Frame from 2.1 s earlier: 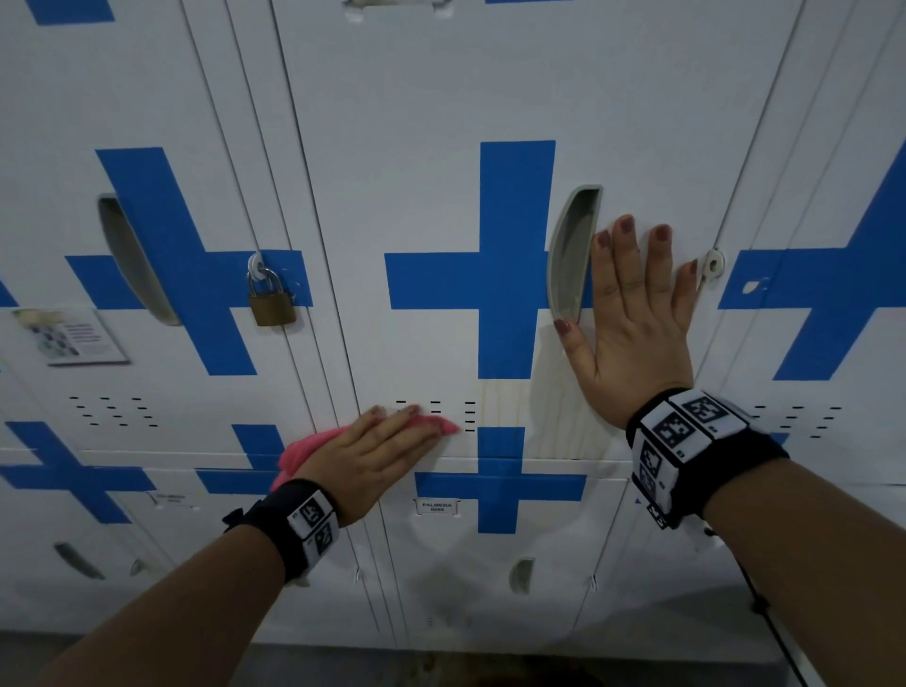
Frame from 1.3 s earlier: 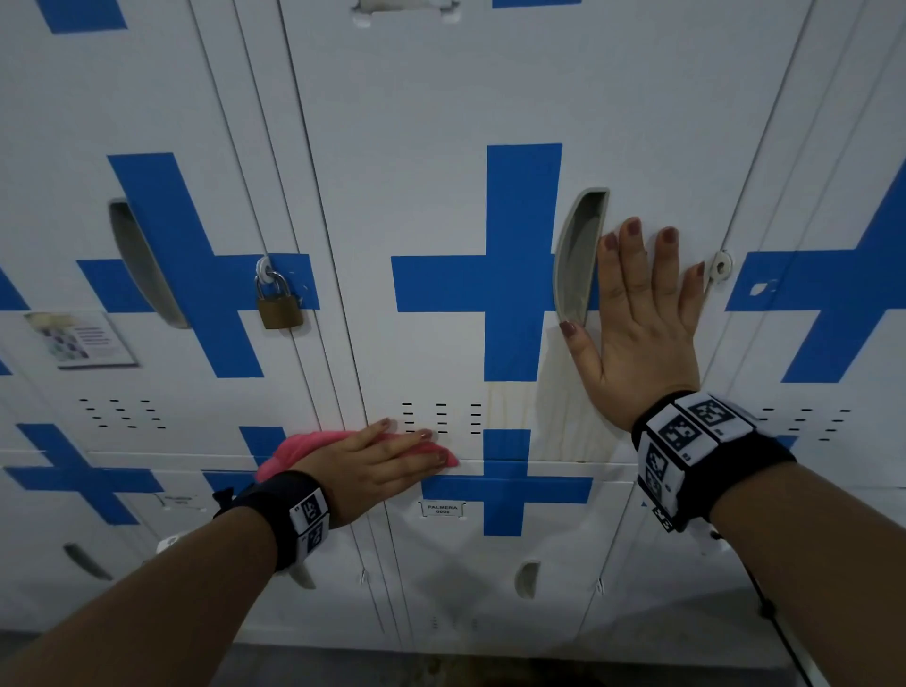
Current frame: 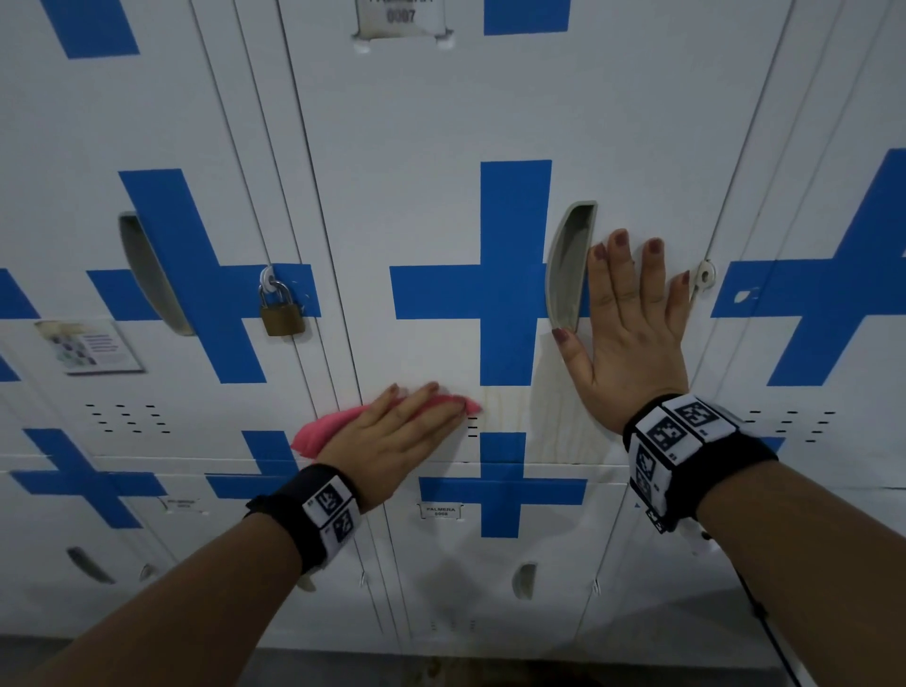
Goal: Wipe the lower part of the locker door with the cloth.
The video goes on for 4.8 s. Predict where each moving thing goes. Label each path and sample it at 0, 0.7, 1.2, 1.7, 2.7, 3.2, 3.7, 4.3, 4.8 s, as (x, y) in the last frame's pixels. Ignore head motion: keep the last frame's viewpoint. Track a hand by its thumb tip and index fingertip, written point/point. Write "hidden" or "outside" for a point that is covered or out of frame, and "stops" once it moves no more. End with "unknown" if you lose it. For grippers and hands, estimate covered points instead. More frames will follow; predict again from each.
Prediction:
pink cloth: (371, 418) (409, 299) (408, 376) (402, 370) (408, 375) (424, 423) (407, 387) (414, 432) (400, 448)
left hand: (375, 481)/(456, 406) (426, 311)/(439, 237) (433, 434)/(472, 363) (417, 428)/(453, 346) (432, 424)/(459, 344) (435, 467)/(507, 421) (420, 453)/(460, 360) (415, 476)/(490, 437) (399, 496)/(472, 471)

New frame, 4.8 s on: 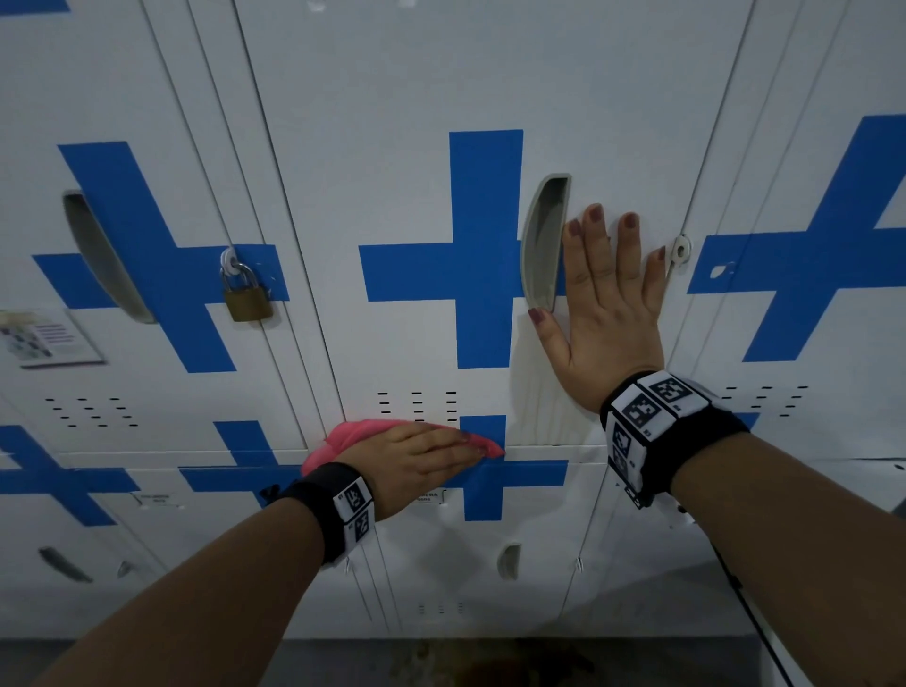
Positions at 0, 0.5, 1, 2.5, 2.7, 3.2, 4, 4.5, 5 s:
pink cloth: (379, 435) (350, 449) (419, 503) (596, 435) (587, 418) (624, 344) (629, 380) (638, 347) (656, 344)
left hand: (379, 483)/(453, 456) (386, 480)/(447, 463) (423, 489)/(454, 415) (467, 352)/(473, 290) (460, 352)/(464, 264) (470, 404)/(459, 269) stops
right hand: (539, 300)/(581, 220) (541, 304)/(578, 223) (553, 333)/(575, 251) (610, 365)/(612, 347) (575, 383)/(609, 326) (587, 343)/(613, 268) (604, 406)/(567, 332) (597, 366)/(576, 288) (617, 368)/(600, 279)

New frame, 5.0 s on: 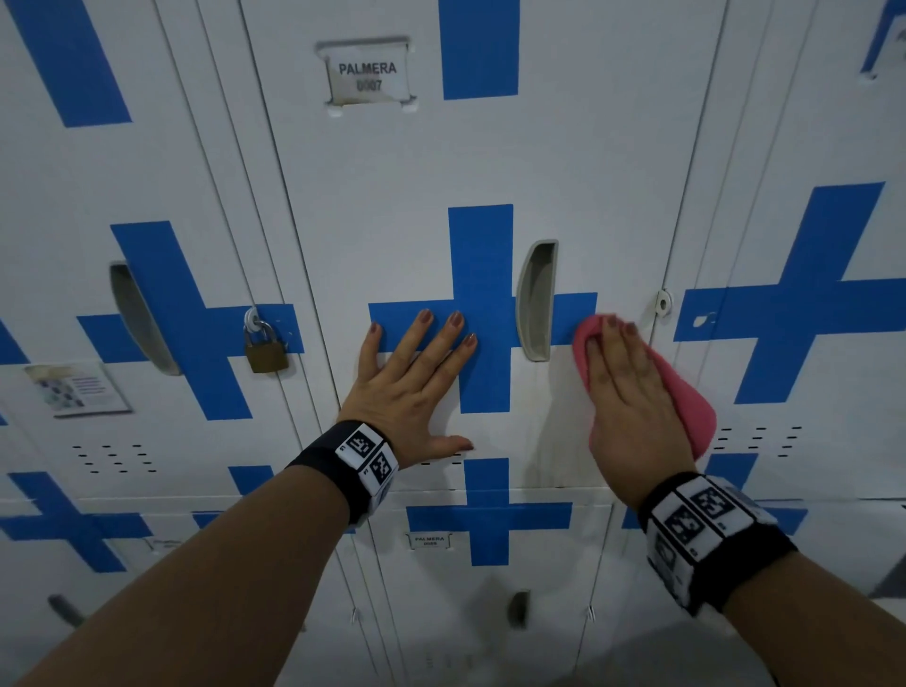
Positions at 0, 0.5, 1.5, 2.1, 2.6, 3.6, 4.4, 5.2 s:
pink cloth: (648, 388) (628, 390) (589, 416) (589, 426) (616, 426) (617, 432) (621, 444) (574, 473)
right hand: (614, 411)/(591, 328) (576, 407)/(573, 330) (539, 437)/(542, 360) (537, 441)/(544, 378) (578, 458)/(579, 372) (577, 461)/(603, 383) (606, 484)/(552, 420) (565, 513)/(509, 451)

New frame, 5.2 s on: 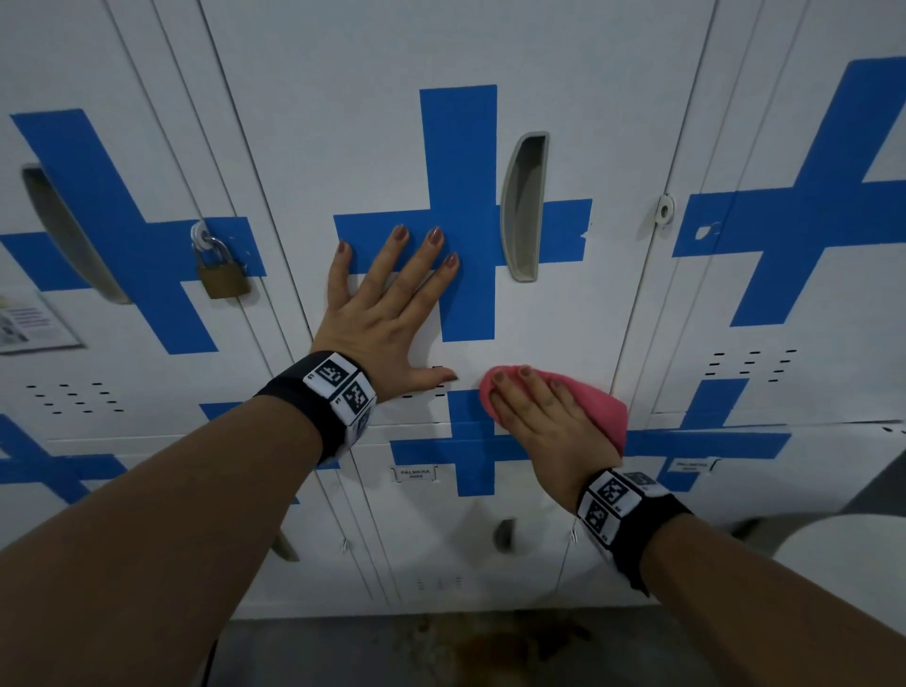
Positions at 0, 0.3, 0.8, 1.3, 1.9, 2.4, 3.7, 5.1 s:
pink cloth: (561, 404) (595, 404) (578, 415) (588, 427) (563, 437) (652, 447) (533, 442) (577, 435)
right hand: (551, 443)/(494, 383) (585, 444)/(527, 386) (558, 462)/(524, 380) (579, 467)/(522, 402) (551, 483)/(498, 424) (639, 496)/(580, 411) (507, 480)/(466, 422) (575, 486)/(511, 437)

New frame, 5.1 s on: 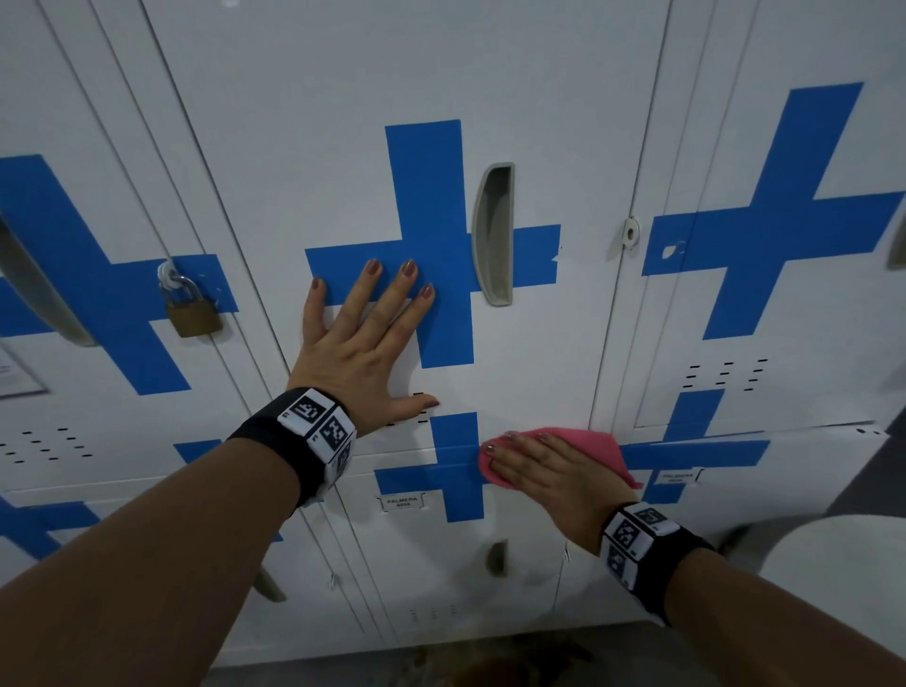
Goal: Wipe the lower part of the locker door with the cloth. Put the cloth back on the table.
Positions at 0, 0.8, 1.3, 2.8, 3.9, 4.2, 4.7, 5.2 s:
pink cloth: (562, 453) (558, 365) (572, 250) (510, 219) (475, 384) (487, 505) (541, 565) outside
left hand: (436, 399)/(423, 281) (433, 398)/(420, 280) (434, 399)/(422, 281) (438, 403)/(424, 297) (429, 482)/(426, 428) (443, 481)/(431, 407) (536, 537)/(506, 442) outside/(836, 632)
right hand: (564, 505)/(497, 459) (532, 413)/(516, 313) (519, 280)/(542, 170) (471, 259)/(458, 135) (441, 439)/(382, 386) (447, 436)/(411, 418) (556, 427)/(496, 453) outside

